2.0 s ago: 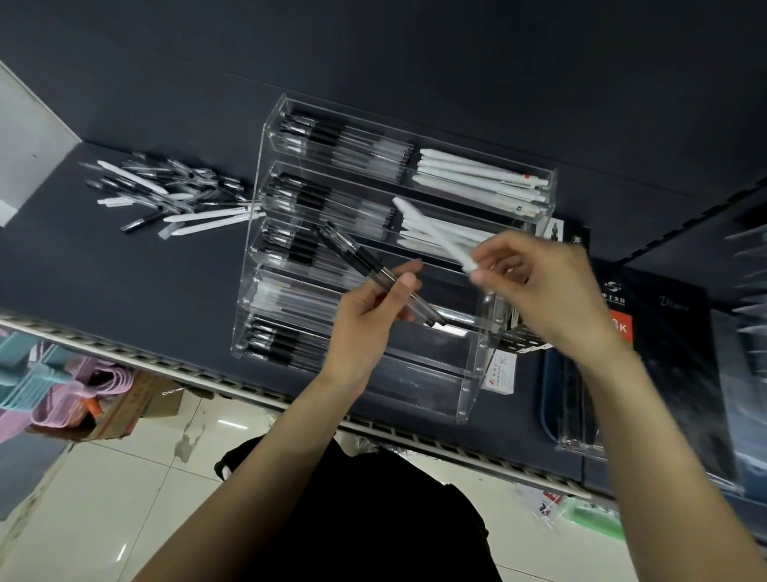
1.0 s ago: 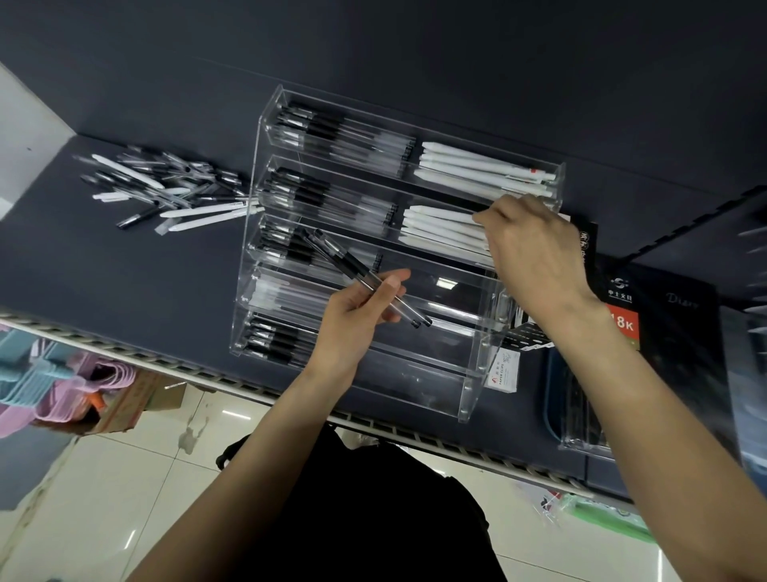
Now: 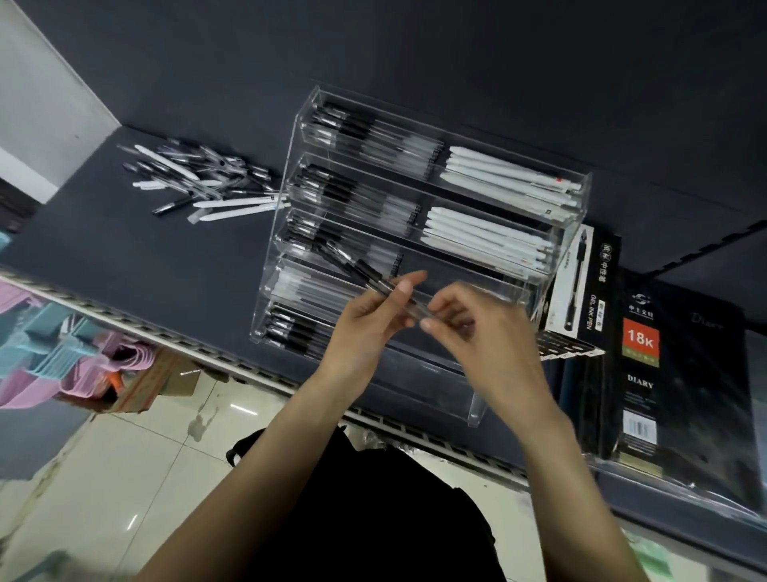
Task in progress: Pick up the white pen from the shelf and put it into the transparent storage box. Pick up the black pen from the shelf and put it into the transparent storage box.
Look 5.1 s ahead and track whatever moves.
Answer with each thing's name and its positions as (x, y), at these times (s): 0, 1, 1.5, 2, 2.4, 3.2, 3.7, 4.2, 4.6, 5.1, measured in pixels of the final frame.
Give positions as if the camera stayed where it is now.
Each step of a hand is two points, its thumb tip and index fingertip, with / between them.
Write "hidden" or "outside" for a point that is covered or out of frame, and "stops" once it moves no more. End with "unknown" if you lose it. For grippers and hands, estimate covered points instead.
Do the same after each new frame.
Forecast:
black gel pen: (378, 280) (315, 334) (312, 338) hidden hidden hidden hidden hidden hidden hidden
black gel pen: (370, 283) (210, 348) (214, 350) (290, 361) (423, 377) (415, 392) stops
left hand: (411, 285)/(429, 290) (217, 346)/(219, 340) (221, 348)/(224, 344) (293, 356)/(295, 361) (334, 380)/(342, 365) (326, 377)/(333, 366) (320, 374)/(333, 364) (321, 375)/(334, 365) (316, 371)/(331, 356) (106, 237)/(113, 222)
right hand: (420, 321)/(428, 306) (361, 351)/(362, 356) (342, 361)/(344, 358) (307, 392)/(315, 371) (452, 400)/(445, 390) (446, 407)/(412, 376) (413, 397)/(398, 378) (409, 412)/(406, 388) (399, 399)/(398, 371) (189, 261)/(180, 244)

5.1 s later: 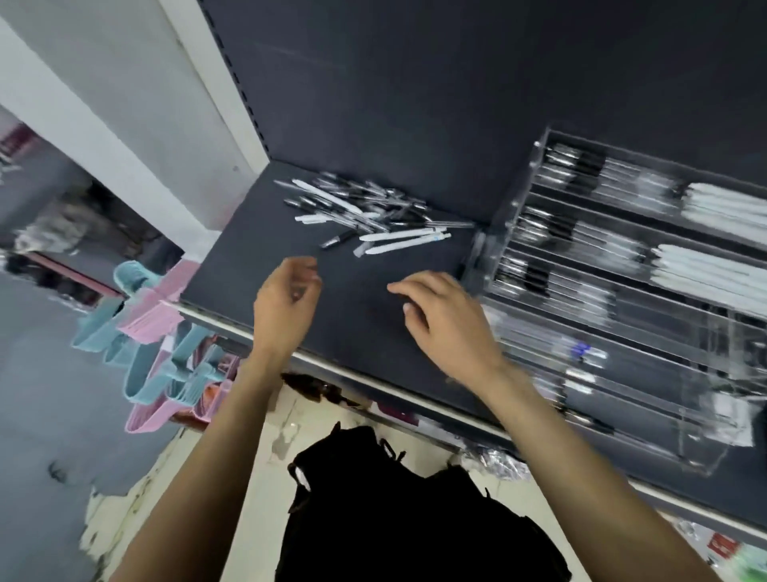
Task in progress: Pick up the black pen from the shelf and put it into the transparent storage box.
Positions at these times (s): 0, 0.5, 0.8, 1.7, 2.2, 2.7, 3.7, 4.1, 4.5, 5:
bunch of black and white pens: hidden (338, 228) (347, 229) (322, 246) (338, 289) (331, 302) (337, 311) (314, 295) (313, 266) (301, 269)
white pen: hidden hidden hidden (358, 196) (338, 258) (328, 288) (347, 308) (307, 286) (308, 269) (299, 277)
left hand: (315, 280)/(320, 265) (328, 223)/(343, 203) (339, 223)/(341, 217) (323, 231)/(343, 219) (341, 282)/(361, 271) (337, 296)/(354, 286) (354, 320)/(370, 303) (326, 291)/(330, 275) (320, 265)/(336, 251) (323, 272)/(322, 257)
right hand: (414, 306)/(398, 287) (426, 253)/(418, 226) (424, 250)/(413, 233) (346, 212)/(352, 222) (332, 272)/(340, 267) (315, 277)/(322, 274) (306, 273)/(301, 268) (370, 186)/(368, 174) (352, 274)/(350, 268) (333, 300)/(338, 283)

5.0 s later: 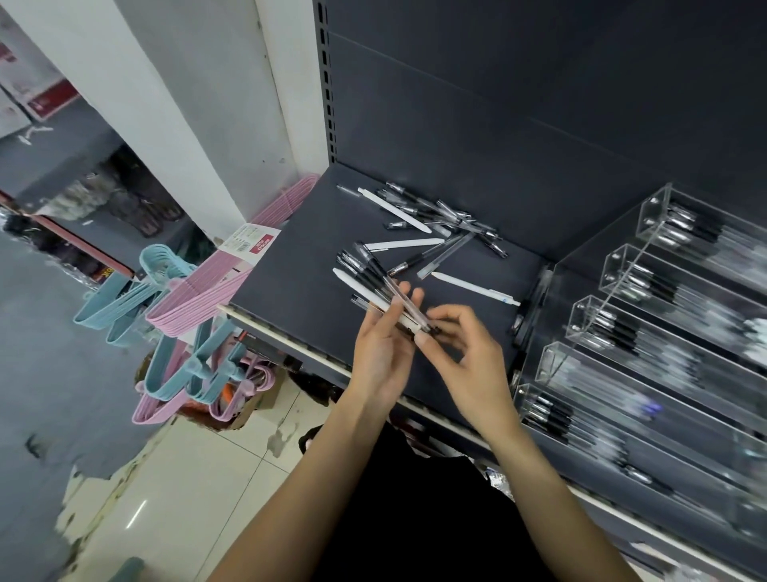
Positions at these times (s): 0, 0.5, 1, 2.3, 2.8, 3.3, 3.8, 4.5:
bunch of black and white pens: (385, 294) (388, 300) (325, 273) (646, 361) (707, 407) (620, 352) (599, 344) (631, 380)
white pen: (379, 301) (379, 301) (321, 279) (636, 376) (694, 409) (607, 352) (588, 348) (617, 382)
left hand: (404, 298)/(406, 283) (402, 299)/(407, 285) (347, 277)/(349, 266) (666, 378)/(683, 364) (727, 406)/(745, 417) (649, 350)/(626, 347) (619, 346)/(616, 342) (648, 380)/(646, 369)
right hand: (418, 333)/(427, 316) (425, 321)/(420, 294) (445, 328)/(446, 321) (681, 421)/(688, 415) outside outside/(757, 303) outside outside

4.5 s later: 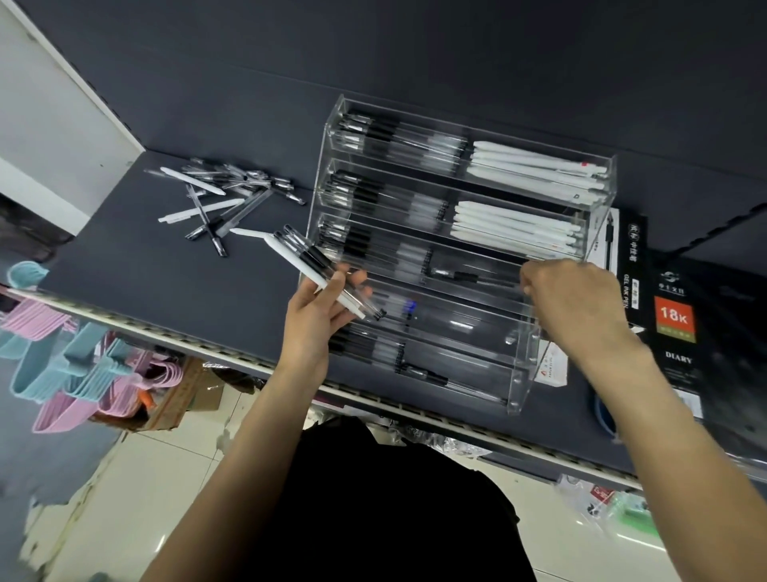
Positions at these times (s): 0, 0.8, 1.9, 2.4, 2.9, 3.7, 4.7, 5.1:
bunch of black and white pens: (330, 274) (393, 283) (386, 298) hidden hidden hidden hidden hidden
white pen: (314, 277) (385, 285) (368, 297) (367, 289) (376, 293) (516, 226) (513, 214) (507, 214)
black gel pen: hidden (414, 268) (475, 278) hidden hidden hidden hidden hidden
black gel pen: hidden hidden (397, 300) (478, 281) (482, 282) stops
left hand: (340, 270)/(349, 263) (417, 290)/(430, 281) (403, 301)/(408, 285) (402, 293)/(408, 277) (399, 296)/(378, 267) (432, 223)/(432, 198) (458, 222)/(457, 207) (445, 221)/(446, 206)
right hand: (549, 282)/(535, 283) (462, 306)/(461, 294) (488, 295)/(479, 275) (526, 283)/(523, 273) (547, 287)/(520, 283) (564, 252)/(563, 242) (581, 253)/(561, 248) (590, 259)/(558, 245)

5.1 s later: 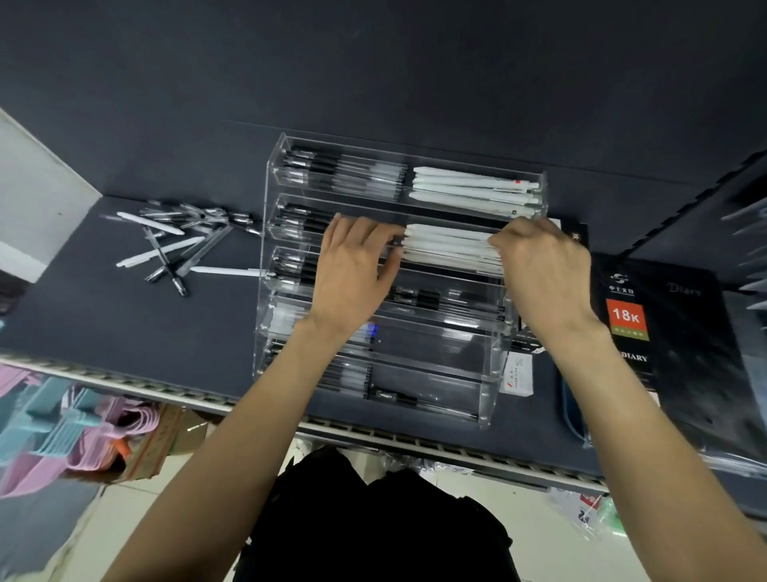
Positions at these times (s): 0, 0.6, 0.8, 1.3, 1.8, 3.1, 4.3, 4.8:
white pen: (453, 234) (401, 227) hidden hidden hidden hidden hidden hidden
white pen with blue band: (229, 271) (229, 271) (229, 271) (220, 292) (215, 279) stops
bunch of mixed pens: hidden hidden (168, 250) (168, 274) (168, 275) (144, 276) (301, 386) (293, 380)
black gel pen: hidden hidden hidden hidden hidden hidden (348, 380) (442, 393)
white pen with blue band: hidden hidden hidden (173, 267) (171, 270) (141, 273) (285, 379) (274, 379)
left hand: (394, 246)/(395, 230) (160, 272)/(130, 268) (186, 263)/(147, 241) (174, 288)/(161, 272) (168, 296)/(160, 286) (161, 293)/(175, 280) (311, 401)/(332, 384) (306, 388)/(318, 373)
right hand: (537, 270)/(507, 259) (200, 313)/(182, 297) (229, 282)/(228, 254) (249, 291)/(260, 281) (268, 293)/(279, 269) (149, 276)/(163, 275) (351, 348)/(355, 322) (487, 408)/(478, 398)

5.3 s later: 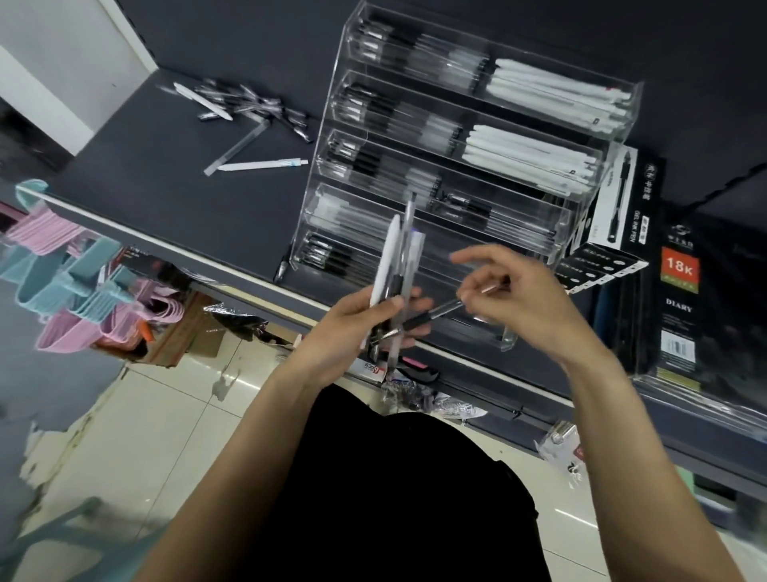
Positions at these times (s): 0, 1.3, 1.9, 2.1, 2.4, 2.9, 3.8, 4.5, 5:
bunch of mixed pens: (397, 286) (406, 287) (369, 291) (330, 270) (330, 265) (315, 271) (341, 301) (294, 268) (303, 276)
black gel pen: (434, 313) (428, 285) hidden hidden hidden hidden hidden hidden hidden
frosted translucent pen: (405, 300) (414, 314) (429, 243) (443, 158) (349, 253) (338, 274) (361, 310) (309, 259) hidden
white pen with blue band: (383, 270) (394, 270) (353, 281) (313, 272) (317, 270) (298, 274) (320, 282) (315, 188) (328, 262)
left hand: (397, 295)/(419, 286) (411, 303)/(435, 298) (380, 301)/(405, 292) (348, 280)/(363, 262) (350, 265)/(362, 245) (338, 282)/(355, 270) (355, 306)/(377, 287) (308, 267)/(312, 250) (319, 270)/(320, 246)
right hand: (461, 299)/(449, 261) (419, 261)/(424, 239) (460, 183)/(459, 176) (492, 214)/(505, 204) (390, 290)/(390, 283) (353, 324)/(360, 322) (316, 218)/(306, 224) (348, 249)/(349, 236) (351, 295)/(351, 287)

